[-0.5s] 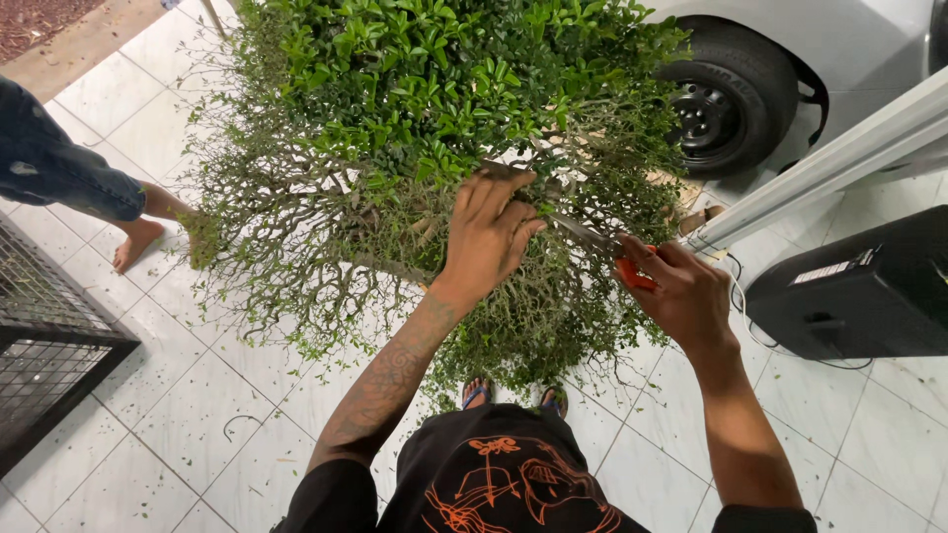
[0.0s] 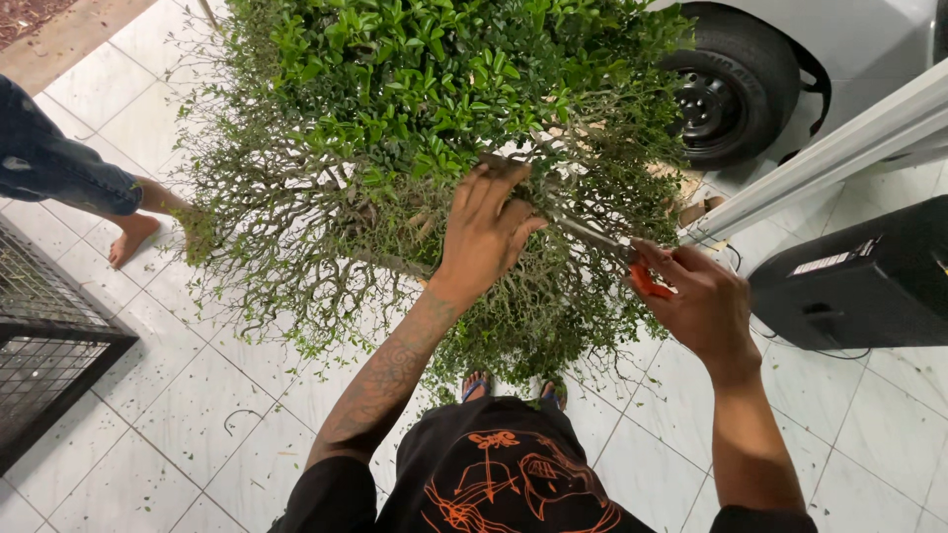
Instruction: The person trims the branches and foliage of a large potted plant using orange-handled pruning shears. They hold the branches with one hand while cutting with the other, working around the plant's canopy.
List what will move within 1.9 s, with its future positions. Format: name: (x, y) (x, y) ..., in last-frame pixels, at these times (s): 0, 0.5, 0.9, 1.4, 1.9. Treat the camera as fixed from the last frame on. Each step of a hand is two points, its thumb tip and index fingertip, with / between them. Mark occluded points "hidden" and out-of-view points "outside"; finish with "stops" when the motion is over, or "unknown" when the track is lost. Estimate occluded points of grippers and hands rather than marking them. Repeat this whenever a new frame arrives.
orange-handled pruning shears: (624, 256) (631, 235) (619, 238) (612, 236) (611, 236)
left hand: (549, 218)/(524, 212) (540, 220)/(527, 174) (545, 217)/(528, 158) (537, 206)/(524, 171) (538, 207)/(524, 179)
right hand: (637, 279)/(634, 246) (631, 271)/(636, 227) (622, 271)/(629, 227) (619, 269)/(620, 225) (621, 270)/(618, 228)

